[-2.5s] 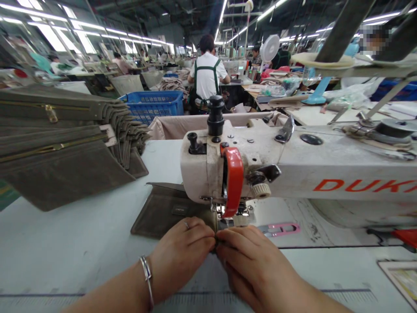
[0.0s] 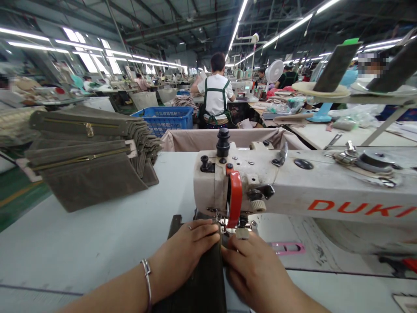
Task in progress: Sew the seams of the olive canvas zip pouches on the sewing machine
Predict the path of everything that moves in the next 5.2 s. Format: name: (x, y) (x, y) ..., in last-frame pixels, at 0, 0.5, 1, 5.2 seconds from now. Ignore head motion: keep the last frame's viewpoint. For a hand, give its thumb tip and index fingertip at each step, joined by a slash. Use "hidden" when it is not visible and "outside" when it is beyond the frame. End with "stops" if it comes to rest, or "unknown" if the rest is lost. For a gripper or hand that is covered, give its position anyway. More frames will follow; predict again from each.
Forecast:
olive canvas zip pouch: (197, 271) (192, 268) (198, 257) (191, 261)
left hand: (201, 249)/(220, 240) (193, 236)/(185, 215) (163, 238)/(190, 273) outside
right hand: (234, 261)/(219, 256) (235, 261)/(218, 250) (220, 262)/(212, 254) outside

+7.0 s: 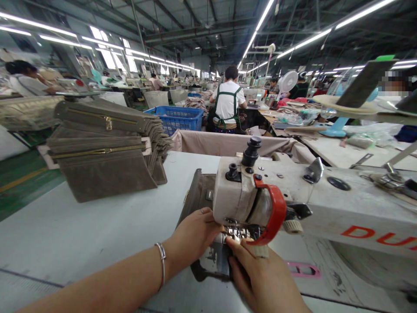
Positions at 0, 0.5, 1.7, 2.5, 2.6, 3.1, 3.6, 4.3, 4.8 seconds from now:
olive canvas zip pouch: (203, 204) (205, 202) (186, 262) (189, 233) (190, 231) (195, 216) (193, 223) (191, 216) (192, 214)
left hand: (219, 230)/(227, 233) (219, 232)/(226, 233) (224, 300)/(232, 280) (224, 266)/(232, 254) (225, 262)/(232, 249) (218, 248)/(222, 248) (221, 253)/(226, 252) (223, 242)/(227, 246) (223, 237)/(223, 244)
right hand: (239, 260)/(226, 240) (239, 258)/(228, 246) (248, 275)/(231, 271) (246, 266)/(226, 245) (249, 267)/(227, 244) (250, 249)/(250, 261) (243, 257)/(239, 259) (240, 250)/(231, 247) (241, 245)/(231, 242)

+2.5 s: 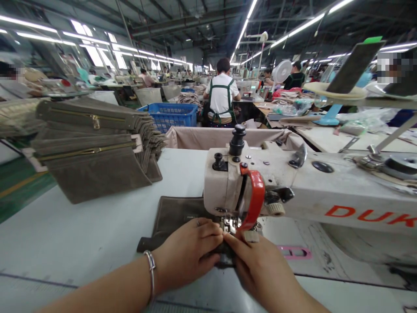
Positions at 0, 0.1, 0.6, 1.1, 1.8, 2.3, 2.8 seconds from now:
olive canvas zip pouch: (186, 226) (186, 224) (190, 209) (189, 216) (187, 210) stops
left hand: (220, 255)/(227, 243) (221, 251)/(227, 239) (214, 239)/(218, 237) (217, 243)/(222, 242) (219, 233)/(223, 236) (219, 228)/(219, 234) (218, 226)/(221, 231)
right hand: (242, 253)/(222, 235) (244, 254)/(223, 234) (245, 237)/(245, 248) (238, 245)/(235, 247) (236, 239)/(227, 237) (236, 234)/(227, 232) (235, 233)/(226, 231)

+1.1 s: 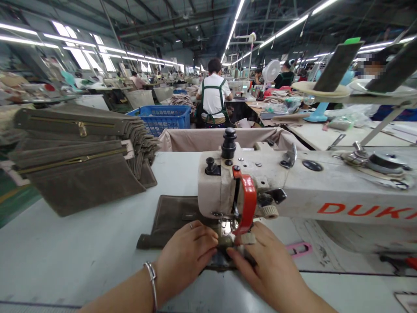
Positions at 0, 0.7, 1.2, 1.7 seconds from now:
olive canvas zip pouch: (186, 222) (184, 215) stops
left hand: (216, 247)/(221, 245) (218, 236)/(221, 239) (217, 231)/(218, 238) (216, 229)/(220, 235)
right hand: (237, 247)/(234, 249) (234, 241)/(226, 239) (235, 236)/(225, 235) (234, 235)/(224, 233)

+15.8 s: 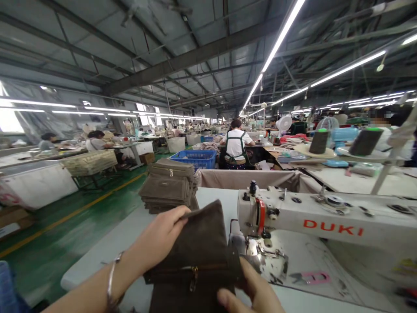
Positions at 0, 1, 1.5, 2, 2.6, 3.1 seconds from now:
olive canvas zip pouch: (194, 259) outside outside (201, 305) (219, 254) (219, 255)
left hand: (186, 218)/(192, 217) (237, 302)/(237, 291) (233, 299)/(229, 296) (227, 287)/(224, 286) (243, 248)/(250, 248) (241, 255)/(253, 255)

